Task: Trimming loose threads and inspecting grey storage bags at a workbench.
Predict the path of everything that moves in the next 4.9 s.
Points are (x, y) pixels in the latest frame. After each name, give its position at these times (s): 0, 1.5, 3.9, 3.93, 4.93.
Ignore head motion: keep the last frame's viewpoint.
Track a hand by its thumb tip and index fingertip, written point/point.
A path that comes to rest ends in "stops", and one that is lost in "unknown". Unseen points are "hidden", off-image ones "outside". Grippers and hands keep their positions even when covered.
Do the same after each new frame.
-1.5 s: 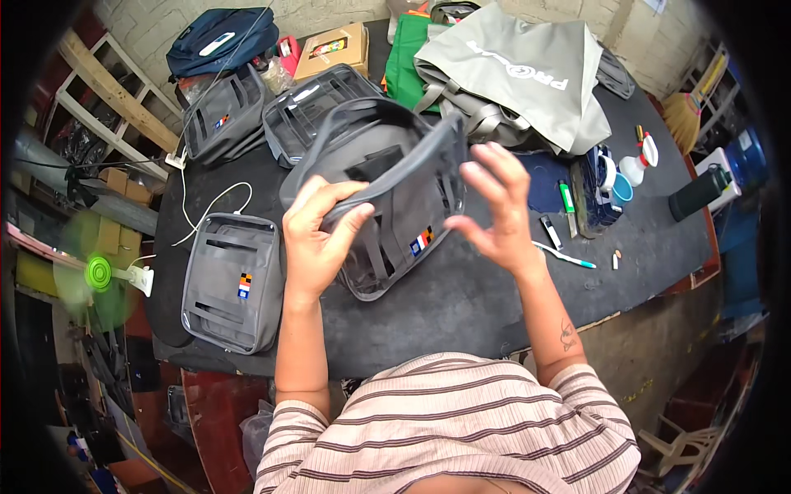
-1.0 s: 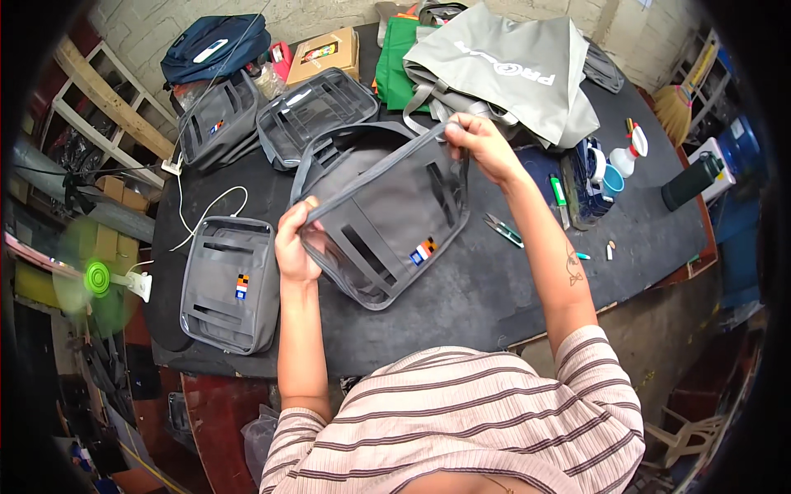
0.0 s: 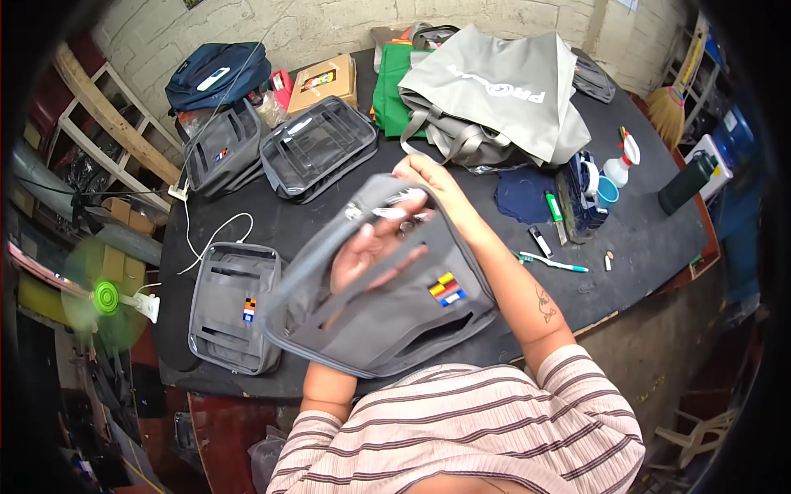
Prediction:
grey storage bag with clear lid and strap: (381, 282) (341, 257) (388, 241) (390, 245) (370, 245)
left hand: (361, 224)/(406, 194) (271, 196)/(312, 165) (376, 187)/(386, 166) (379, 195)/(389, 173) (374, 222)/(387, 209)
right hand: (400, 174)/(402, 184) (413, 233)/(421, 227) (414, 140)/(410, 145) (411, 145)/(408, 154) (493, 163)/(482, 173)

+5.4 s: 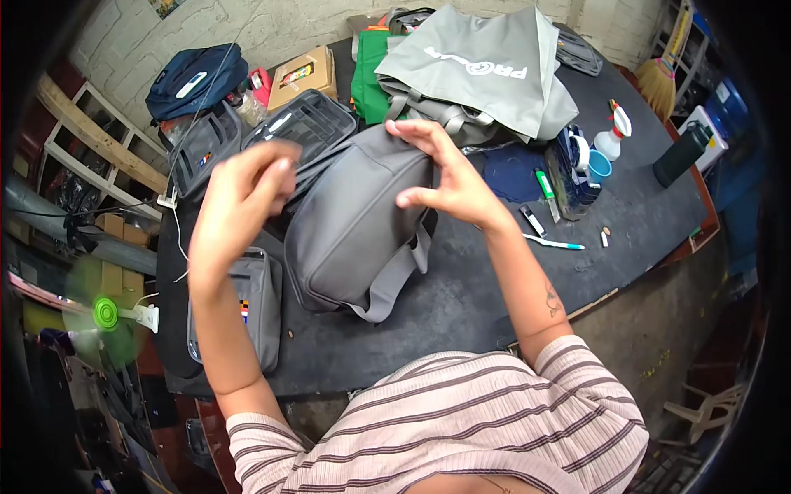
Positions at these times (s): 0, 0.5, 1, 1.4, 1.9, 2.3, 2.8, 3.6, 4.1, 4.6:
grey storage bag with clear lid and strap: (358, 222) (359, 229) (349, 236) (352, 237) (356, 237) (356, 234) (354, 236) (354, 240) (352, 231) (354, 226)
green thread snips: hidden (485, 228) (478, 232) (481, 226) (419, 285) (419, 288) (418, 292) (436, 164) (449, 132) (400, 143)
left hand: (287, 167)/(298, 159) (409, 142)/(400, 139) (397, 138)/(389, 139) (406, 140)/(395, 137) (406, 141)/(398, 138) (406, 137)/(397, 134) (403, 137)/(396, 134) (403, 144)/(402, 134) (365, 151)/(334, 151) (362, 165)/(355, 164)
right hand: (398, 209)/(398, 126) (486, 248)/(494, 233) (485, 214)/(485, 199) (491, 225)/(491, 218) (472, 197)/(479, 196) (405, 319)/(384, 308) (434, 305)/(436, 287) (435, 176)/(438, 156) (450, 147)/(461, 124) (423, 142)/(415, 130)

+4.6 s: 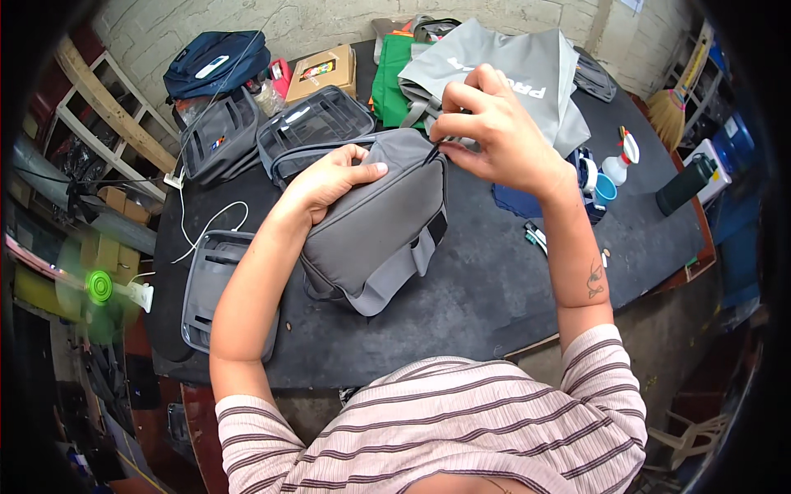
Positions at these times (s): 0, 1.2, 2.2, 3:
green thread snips: (442, 146) (475, 153) (495, 233) (501, 232)
left hand: (389, 164)/(379, 163) (395, 174)/(388, 166) (333, 217)/(345, 178) (376, 234)/(371, 209)
right hand: (451, 150)/(447, 138) (482, 150)/(481, 141) (497, 236)/(505, 226) (449, 215)/(405, 223)

